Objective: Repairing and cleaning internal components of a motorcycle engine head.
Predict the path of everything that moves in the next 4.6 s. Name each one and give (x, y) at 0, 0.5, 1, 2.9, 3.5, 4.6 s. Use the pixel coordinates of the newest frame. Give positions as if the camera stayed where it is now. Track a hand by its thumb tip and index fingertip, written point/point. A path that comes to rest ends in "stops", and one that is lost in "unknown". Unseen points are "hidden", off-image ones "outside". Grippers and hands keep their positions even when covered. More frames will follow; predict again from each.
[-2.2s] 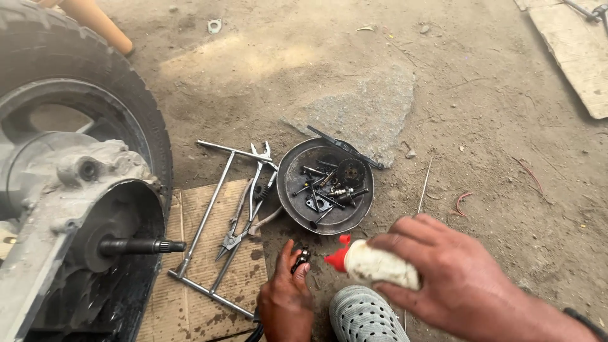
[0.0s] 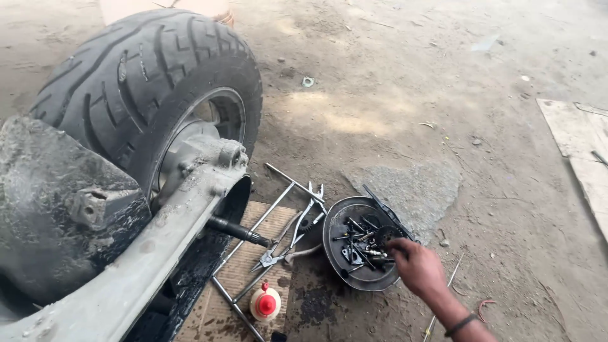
white squeeze bottle with red cap: (265, 303) (265, 303) (265, 303) (272, 296) (407, 336) outside
handful of small metal engine parts: hidden hidden hidden outside hidden (326, 324)
right hand: (390, 249)/(387, 242) (371, 243)/(366, 227) (360, 295)/(355, 279) (273, 326)/(270, 279) outside/(403, 313) outside/(404, 331)

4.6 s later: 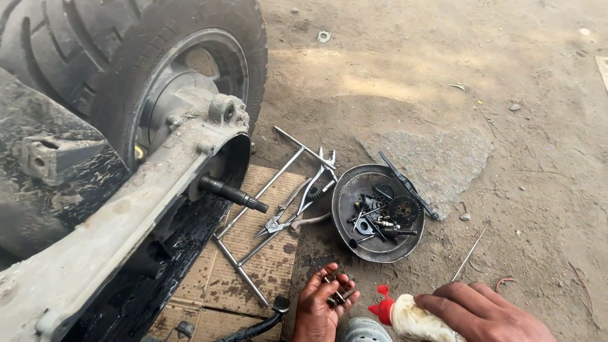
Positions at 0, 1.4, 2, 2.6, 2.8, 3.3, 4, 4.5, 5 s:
handful of small metal engine parts: (334, 289) (329, 280) (337, 290) (338, 285) (337, 285) (342, 281) (351, 287) (353, 292) (346, 297)
left hand: (333, 279)/(336, 267) (345, 279)/(338, 265) (341, 277)/(340, 271) (339, 276)/(337, 266) (328, 271)/(334, 266) (324, 261)/(345, 263) (361, 293)/(338, 254) (354, 300)/(349, 276) (335, 279)/(339, 281)
right hand: (436, 337)/(416, 302) (422, 338)/(411, 300) outside/(412, 298) outside/(413, 305) outside/(413, 305) outside/(414, 304) (420, 340)/(410, 299) outside/(418, 301) outside/(425, 305)

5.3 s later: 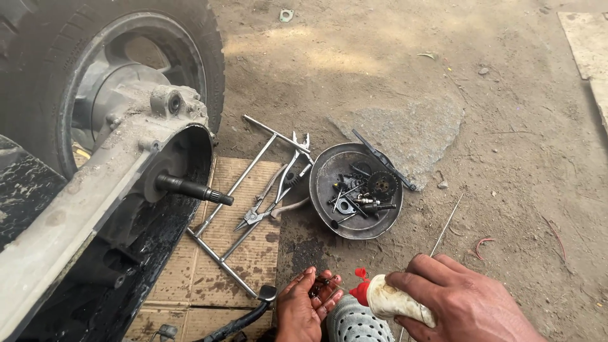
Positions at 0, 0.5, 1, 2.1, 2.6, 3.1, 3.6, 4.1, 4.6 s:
white squeeze bottle with red cap: (393, 299) (385, 304) (383, 303) (259, 240) (270, 251) stops
handful of small metal engine parts: (320, 285) (322, 281) (314, 276) hidden hidden hidden hidden outside hidden
left hand: (309, 268)/(317, 274) (313, 266)/(316, 259) (324, 277)/(317, 254) unknown
right hand: (403, 323)/(393, 283) (396, 332)/(385, 289) (393, 330)/(384, 287) (253, 265)/(257, 225) (328, 288)/(332, 237) outside/(327, 267) (292, 340)/(280, 327) outside unknown

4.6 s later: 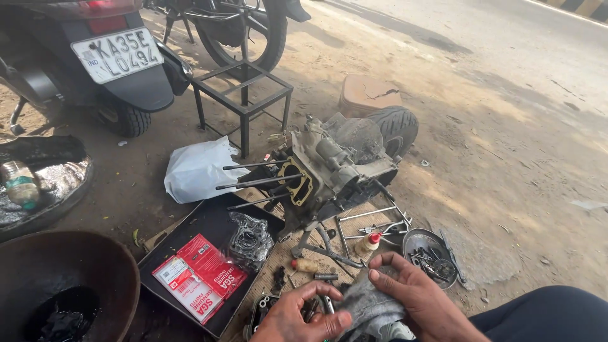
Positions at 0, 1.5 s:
grey cloth rag: (371, 310) (332, 275)
left hand: (339, 314)/(333, 301) (293, 242)/(281, 258)
right hand: (375, 270)/(370, 263) (383, 293)/(386, 284)

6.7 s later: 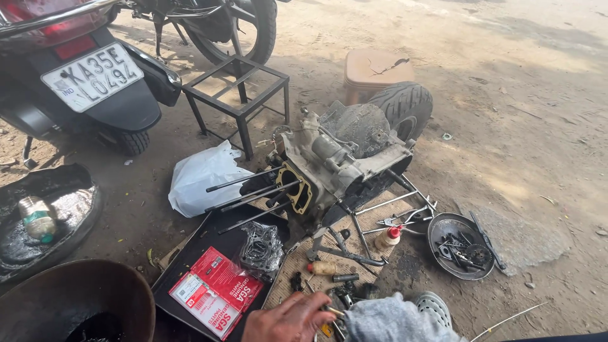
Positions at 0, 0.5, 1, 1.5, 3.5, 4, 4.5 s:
handful of small metal engine parts: (330, 313) (322, 312) (324, 312) hidden hidden (339, 322) (347, 338)
left hand: (327, 316)/(324, 298) (327, 317)/(325, 303) (319, 307)/(326, 303) (302, 324)/(294, 321) (322, 311)/(323, 319) (337, 325)/(329, 312) (337, 340)/(333, 326)

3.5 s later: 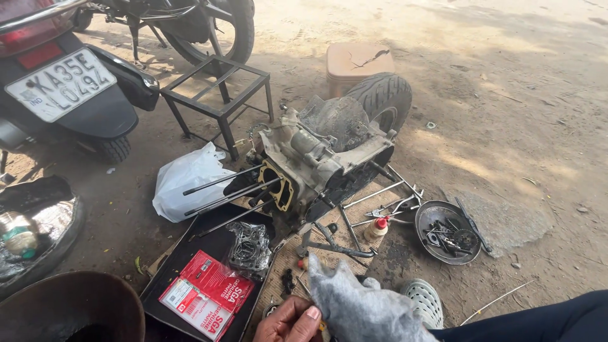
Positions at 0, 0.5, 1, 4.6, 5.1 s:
handful of small metal engine parts: hidden (327, 321) (335, 336) hidden hidden
left hand: (310, 310)/(312, 318) (324, 325)/(316, 312) (325, 339)/(321, 326) unknown

